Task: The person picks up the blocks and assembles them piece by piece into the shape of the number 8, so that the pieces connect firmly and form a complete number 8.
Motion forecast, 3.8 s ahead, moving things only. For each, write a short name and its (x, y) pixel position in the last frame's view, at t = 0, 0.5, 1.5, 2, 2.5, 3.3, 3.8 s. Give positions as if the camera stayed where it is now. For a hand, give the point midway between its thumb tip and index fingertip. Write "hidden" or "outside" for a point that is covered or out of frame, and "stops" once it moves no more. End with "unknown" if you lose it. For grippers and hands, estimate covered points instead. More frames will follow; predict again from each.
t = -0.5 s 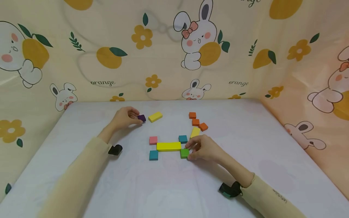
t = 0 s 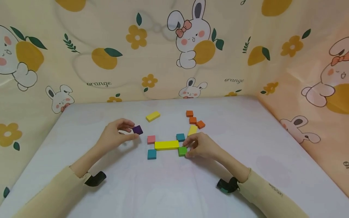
purple square block: (138, 130) (148, 159) (155, 166) stops
left hand: (140, 130) (150, 159) (156, 166) (157, 165) (158, 165) (152, 148) (153, 153)

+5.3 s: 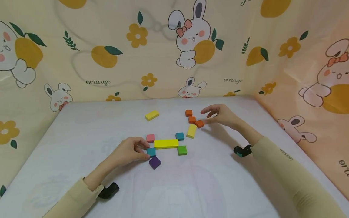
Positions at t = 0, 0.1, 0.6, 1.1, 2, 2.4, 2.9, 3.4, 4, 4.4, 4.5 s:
orange square block: (200, 124) (200, 124) (200, 124) (200, 124) (205, 122) (199, 128) (188, 153) (185, 161) (182, 160) stops
right hand: (206, 117) (206, 116) (204, 120) (203, 123) (209, 121) (204, 129) (193, 153) (191, 161) (188, 160) stops

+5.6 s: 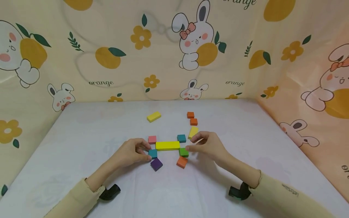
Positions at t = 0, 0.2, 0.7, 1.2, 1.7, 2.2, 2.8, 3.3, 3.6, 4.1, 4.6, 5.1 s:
pale yellow rectangular block: (193, 131) (193, 131) (193, 131) (193, 131) (193, 133) (194, 134) (194, 135) (194, 135) (194, 134) (195, 129) (188, 135) (177, 158)
right hand: (192, 146) (196, 136) (199, 129) (197, 130) (196, 132) (197, 132) (198, 133) (198, 133) (199, 132) (201, 128) (195, 135) (183, 158)

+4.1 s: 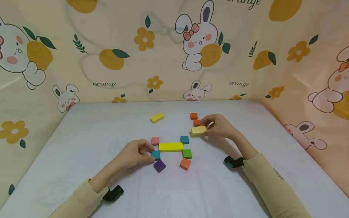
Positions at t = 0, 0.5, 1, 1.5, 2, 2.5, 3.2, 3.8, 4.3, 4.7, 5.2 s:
pale yellow rectangular block: (198, 130) (192, 137) (180, 160) (174, 168) (173, 169) stops
left hand: (157, 155) (157, 155) (157, 154) (157, 154) (157, 154) (157, 154) (159, 156) (162, 164) (162, 164) (164, 164) (170, 170)
right hand: (204, 129) (198, 137) (186, 160) (180, 168) (179, 169) (178, 170) (178, 170) (178, 170) (178, 170) (181, 166) (189, 164)

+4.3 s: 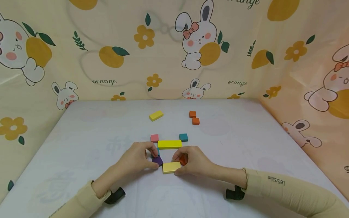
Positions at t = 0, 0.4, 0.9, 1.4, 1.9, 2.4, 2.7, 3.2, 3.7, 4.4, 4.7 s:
left hand: (161, 161) (164, 161) (169, 167) (169, 168) (170, 168) (170, 168) (167, 160) (153, 138) stops
right hand: (177, 167) (180, 163) (188, 161) (188, 161) (189, 162) (189, 162) (189, 162) (190, 161) (189, 160) (202, 132) (206, 121)

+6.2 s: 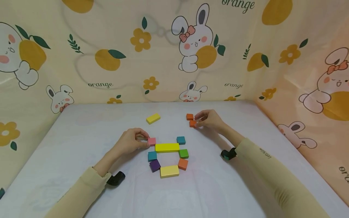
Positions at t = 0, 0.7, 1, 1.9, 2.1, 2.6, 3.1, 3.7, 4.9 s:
orange square block: (193, 124) (193, 124) (193, 124) (190, 121) (184, 121) (163, 127) (157, 132) (155, 134) (153, 134)
right hand: (198, 121) (198, 123) (198, 123) (195, 122) (189, 121) (169, 126) (162, 130) (159, 132) (157, 133)

